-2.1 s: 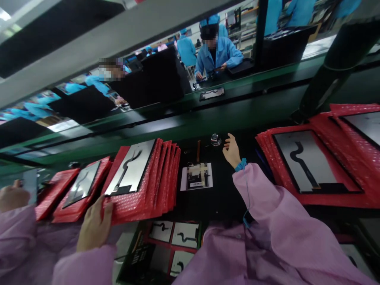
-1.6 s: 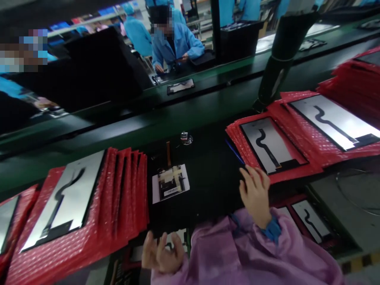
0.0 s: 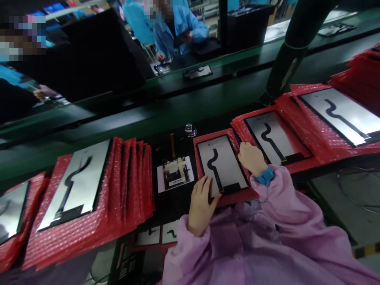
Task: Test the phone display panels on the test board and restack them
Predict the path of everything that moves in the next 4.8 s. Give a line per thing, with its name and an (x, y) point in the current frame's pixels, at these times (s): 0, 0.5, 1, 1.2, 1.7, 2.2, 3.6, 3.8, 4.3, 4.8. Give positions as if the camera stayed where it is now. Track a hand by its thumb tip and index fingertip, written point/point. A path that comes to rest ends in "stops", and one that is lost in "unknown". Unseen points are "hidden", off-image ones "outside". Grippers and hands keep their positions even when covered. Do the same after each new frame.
blue pen: (239, 141) (239, 181) (287, 162) (250, 172) (239, 180) (281, 170) (303, 173) (239, 186) (229, 196) (244, 161)
small blue pen cap: hidden (228, 193) (215, 210) (205, 190) (207, 190) (206, 191) (205, 197) (208, 199) (213, 204) (236, 178)
left hand: (217, 191)/(213, 177) (232, 205)/(227, 191) (215, 208)/(216, 221) (205, 192)/(205, 197) (208, 191)/(207, 193) (208, 192)/(207, 195) (207, 198)/(206, 195) (210, 200)/(210, 197) (214, 210)/(215, 206) (195, 166)/(198, 163)
right hand: (242, 152)/(240, 150) (226, 190)/(229, 193) (270, 167)/(265, 174) (235, 170)/(237, 171) (224, 179)/(232, 185) (264, 164)/(261, 164) (278, 160)/(273, 163) (229, 175)/(230, 188) (213, 191)/(209, 199) (228, 158)/(228, 159)

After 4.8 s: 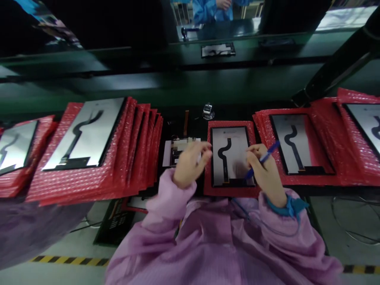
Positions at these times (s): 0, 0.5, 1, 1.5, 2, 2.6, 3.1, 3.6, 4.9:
blue pen: (262, 160) (254, 147) stops
orange flex test cable: (186, 123) (189, 121) (179, 117) (192, 129) (200, 139) (203, 145) stops
left hand: (211, 150)/(212, 148) (186, 133)/(182, 120) (180, 116)/(187, 125) (194, 128)/(196, 133) (200, 139)/(201, 143) (202, 145)/(202, 149) (202, 146)/(201, 150) (203, 147)/(201, 151) (204, 149)/(204, 151)
right hand: (248, 152)/(246, 153) (219, 159)/(224, 138) (220, 158)/(219, 144) (220, 140)/(210, 150) (207, 152)/(213, 157) (209, 148)/(211, 153) (208, 149)/(210, 154) stops

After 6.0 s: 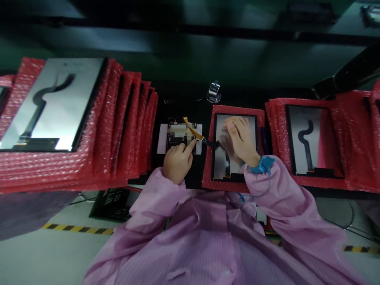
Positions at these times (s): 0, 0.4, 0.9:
left hand: (190, 151)/(195, 141) (190, 151)/(196, 143) (221, 168)/(219, 153)
right hand: (231, 122)/(224, 130) (255, 137)/(252, 136) (248, 157)/(254, 142)

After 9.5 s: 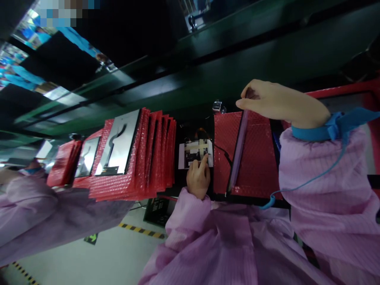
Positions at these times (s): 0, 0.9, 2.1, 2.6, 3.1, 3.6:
orange flex test cable: (202, 132) (202, 132) (203, 140) (207, 144) (208, 144) (182, 124)
left hand: (205, 164)/(207, 154) (214, 169)/(217, 158) (208, 137)/(205, 138) (207, 144)/(208, 147) (209, 144)/(210, 148) (188, 145)/(178, 136)
right hand: (234, 103)/(242, 101) (252, 116)/(253, 102) (216, 144)/(213, 143) (213, 147)/(215, 151) (213, 147)/(215, 150) (238, 116)/(236, 117)

